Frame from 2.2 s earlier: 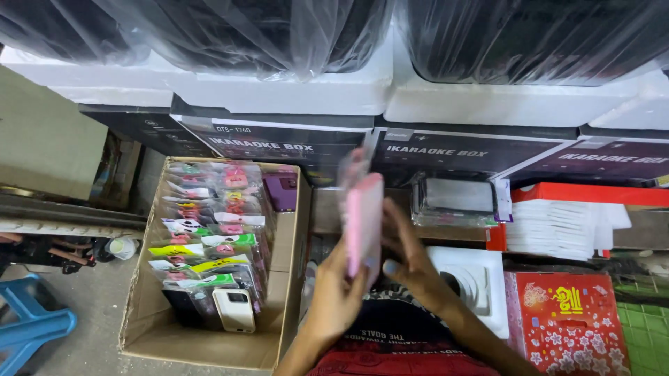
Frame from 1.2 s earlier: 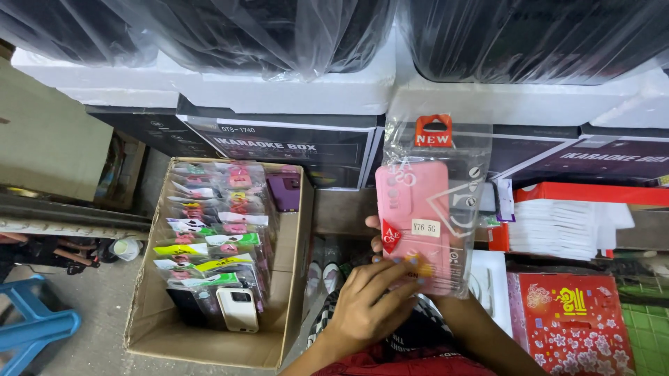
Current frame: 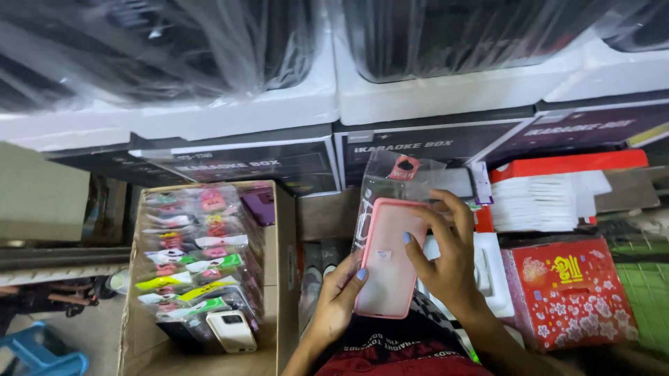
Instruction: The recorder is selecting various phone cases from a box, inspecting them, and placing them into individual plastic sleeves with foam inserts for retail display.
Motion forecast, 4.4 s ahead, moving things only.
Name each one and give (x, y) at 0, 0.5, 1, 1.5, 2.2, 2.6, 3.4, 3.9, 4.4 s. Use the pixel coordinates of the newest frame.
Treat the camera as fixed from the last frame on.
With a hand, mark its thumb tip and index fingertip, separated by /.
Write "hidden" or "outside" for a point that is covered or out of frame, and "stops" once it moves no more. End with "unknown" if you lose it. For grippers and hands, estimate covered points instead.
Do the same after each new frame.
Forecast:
pink phone case: (391, 258) (416, 260) (429, 258) (419, 260) (421, 255) (409, 251) (369, 261) (364, 292) (340, 258)
clear plastic sleeve with red tab and white label: (389, 194) (432, 202) (441, 199) (422, 198) (423, 193) (412, 190) (369, 193) (355, 211) (312, 195)
white foam insert: (391, 260) (419, 274) outside (638, 210) (604, 211) stops
white foam insert: hidden hidden hidden hidden hidden (624, 204) (401, 254) (363, 295) (341, 264)
left hand: (363, 272)/(371, 250) (391, 269)/(403, 256) (403, 257)/(411, 245) (396, 263)/(397, 250) (399, 259)/(401, 246) (388, 253)/(391, 241) (338, 273)/(349, 255) (340, 299)/(348, 279) (332, 289)/(327, 257)
right hand: (407, 237)/(414, 213) (447, 261)/(463, 245) outside (667, 216)/outside (591, 204)/(599, 204) outside (444, 231)/(437, 218) (367, 257)/(347, 246) (363, 258)/(378, 223)

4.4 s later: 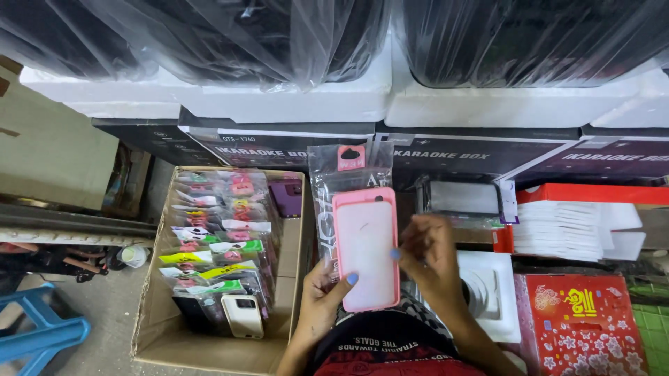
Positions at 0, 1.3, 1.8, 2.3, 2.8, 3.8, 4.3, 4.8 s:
pink phone case: (367, 251) (389, 213) (394, 214) (391, 217) (379, 216) (381, 210) (442, 228) (393, 283)
clear plastic sleeve with red tab and white label: (347, 186) (428, 209) (430, 208) (425, 216) (399, 213) (418, 225) (263, 167) (281, 154)
white foam insert: (367, 256) (390, 217) (394, 218) (391, 220) (380, 219) (382, 213) (447, 230) (395, 284)
left hand: (356, 279)/(354, 248) (366, 291)/(341, 250) (373, 282)/(352, 260) (375, 280)/(360, 276) (375, 296)/(365, 299) (349, 289)/(353, 286) (309, 263)/(282, 230) (316, 261)/(293, 238)
right hand: (393, 252)/(411, 221) (403, 242)/(401, 231) (401, 247)/(404, 236) (397, 248)/(399, 236) (395, 231)/(393, 228) (405, 243)/(403, 234) (455, 237)/(479, 176) (413, 287)/(392, 217)

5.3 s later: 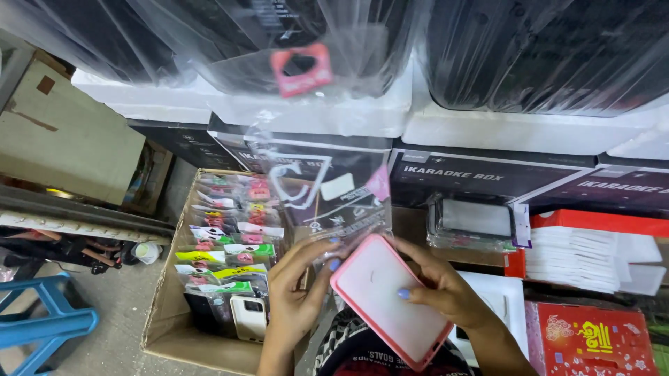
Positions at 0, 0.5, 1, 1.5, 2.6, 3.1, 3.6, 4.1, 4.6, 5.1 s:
pink phone case: (393, 300) (393, 299) (396, 305) (396, 318) (410, 301) (398, 298) (399, 287) (390, 271) (345, 264) (375, 219)
clear plastic sleeve with red tab and white label: (322, 157) (329, 160) (328, 171) (370, 188) (354, 179) (378, 159) (343, 162) (354, 170) (314, 192) (369, 188)
white foam insert: (393, 300) (393, 299) (396, 305) (396, 319) (410, 301) (398, 299) (399, 289) (392, 271) (346, 267) (376, 223)
left hand: (337, 269)/(335, 242) (333, 255)/(332, 248) (343, 254)/(340, 237) (361, 267)/(361, 251) (373, 286)/(369, 277) (330, 275)/(334, 260) (356, 285)/(347, 264) (368, 290)/(381, 279) (324, 279)/(328, 254) (355, 301)/(364, 280)
right hand: (405, 298)/(389, 241) (396, 293)/(388, 247) (401, 303)/(390, 257) (414, 323)/(390, 278) (416, 304)/(415, 255) (418, 302)/(419, 250) (417, 293)/(440, 236) (402, 268)/(438, 210) (383, 353)/(393, 281) (392, 302)/(424, 240)

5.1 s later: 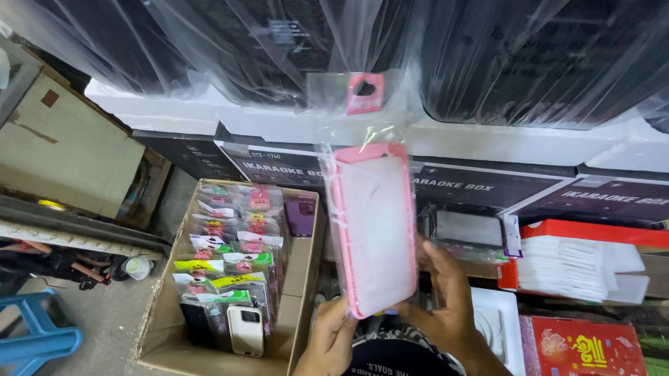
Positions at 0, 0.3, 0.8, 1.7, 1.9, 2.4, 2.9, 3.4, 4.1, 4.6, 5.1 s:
pink phone case: (374, 228) (371, 220) (380, 213) (380, 258) (369, 244) (364, 234) (399, 241) (402, 272) (459, 234) (465, 232) (465, 232)
clear plastic sleeve with red tab and white label: (368, 198) (364, 207) (376, 213) (380, 255) (365, 238) (357, 221) (399, 227) (407, 263) (465, 235) (473, 234) (473, 234)
white foam insert: (375, 232) (372, 223) (381, 217) (382, 248) (369, 242) (366, 236) (399, 244) (401, 273) (458, 234) (465, 232) (465, 232)
left hand: (354, 309)/(363, 288) (358, 315)/(362, 298) (374, 338)/(330, 252) (370, 282)/(382, 274) (376, 289)/(385, 281) (377, 303)/(380, 272) (384, 294)/(337, 231) (390, 299)/(391, 258) (299, 283)/(296, 264) (280, 218)/(272, 195) (278, 211)/(279, 205)
right hand: (391, 307)/(421, 246) (396, 298)/(410, 251) (403, 293)/(409, 258) (410, 283)/(404, 272) (415, 282)/(409, 276) (409, 293)/(418, 277) (412, 274)/(411, 253) (416, 295)/(413, 291) (456, 246)/(453, 250) (486, 269)/(475, 278) (475, 289)/(470, 292)

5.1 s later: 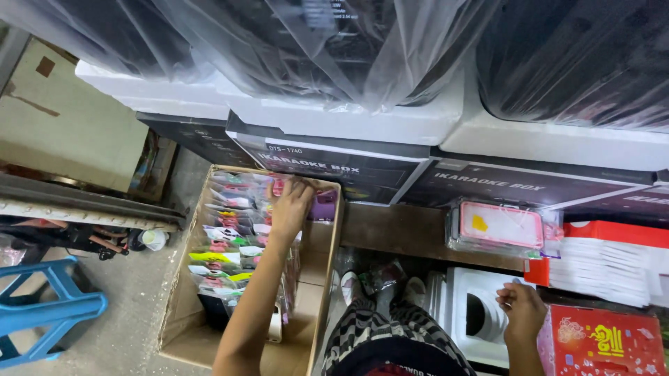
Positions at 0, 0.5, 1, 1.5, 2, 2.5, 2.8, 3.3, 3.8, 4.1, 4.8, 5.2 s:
purple phone case: (323, 204) (335, 218) (440, 264) (484, 263) (484, 268) (481, 267) (498, 266) (495, 265) (473, 279) (465, 278) (473, 283) (426, 247)
clear plastic sleeve with pink tab: (320, 196) (346, 214) (457, 230) (517, 257) (515, 254) (514, 255) (533, 253) (530, 205) (519, 270) (512, 273) (505, 276) (457, 232)
white foam insert: hidden hidden hidden hidden outside outside outside (591, 278) (496, 285) (488, 287) (480, 290) (429, 247)
left hand: (308, 196)/(310, 189) (319, 227)/(311, 209) (440, 238)/(416, 184) (482, 272)/(490, 266) (482, 276)/(487, 272) (484, 272)/(484, 264) (500, 269)/(496, 254) (488, 260)/(494, 263) (475, 289)/(474, 261) (465, 287)/(466, 260) (459, 294)/(463, 266) (427, 260)/(425, 237)
right hand: (517, 282)/(511, 285) (436, 261)/(445, 232) (453, 285)/(457, 257) (587, 279)/(584, 262) outside outside outside (642, 244)/(645, 219) (532, 234)/(538, 217) (525, 235)/(533, 221) (520, 236)/(527, 210) (511, 257)/(555, 217)

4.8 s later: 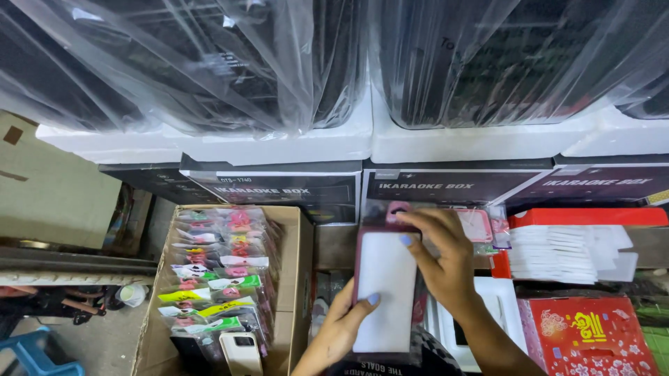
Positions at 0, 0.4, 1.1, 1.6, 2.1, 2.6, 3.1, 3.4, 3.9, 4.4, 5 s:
purple phone case: (383, 287) (349, 261) (329, 263) (468, 264) (463, 250) (453, 248) (405, 257) (394, 267) (396, 264) (390, 257) (529, 258)
clear plastic sleeve with pink tab: (416, 277) (372, 243) (344, 231) (340, 259) (336, 260) (335, 264) (353, 267) (385, 265) (353, 303) (353, 326) (290, 237)
white foam insert: (385, 292) (349, 261) (329, 263) hidden hidden hidden (405, 257) (392, 259) (391, 258) (389, 257) hidden
left hand: (376, 300)/(381, 274) (345, 273)/(347, 252) (328, 276)/(321, 255) (315, 278)/(320, 250) (315, 280)/(320, 263) (313, 281)/(319, 261) (334, 283)/(328, 255) (367, 283)/(359, 256) (374, 298)/(365, 276) (372, 295)/(347, 265) (278, 310)/(263, 296)
right hand: (400, 238)/(401, 215) (392, 257)/(417, 218) (363, 294)/(372, 255) (480, 283)/(466, 261) (447, 258)/(430, 271) (447, 253)/(433, 277) (426, 279)/(416, 269) (407, 299)/(401, 280) (402, 285)/(403, 276) (392, 291)/(394, 279) (491, 247)/(487, 247)

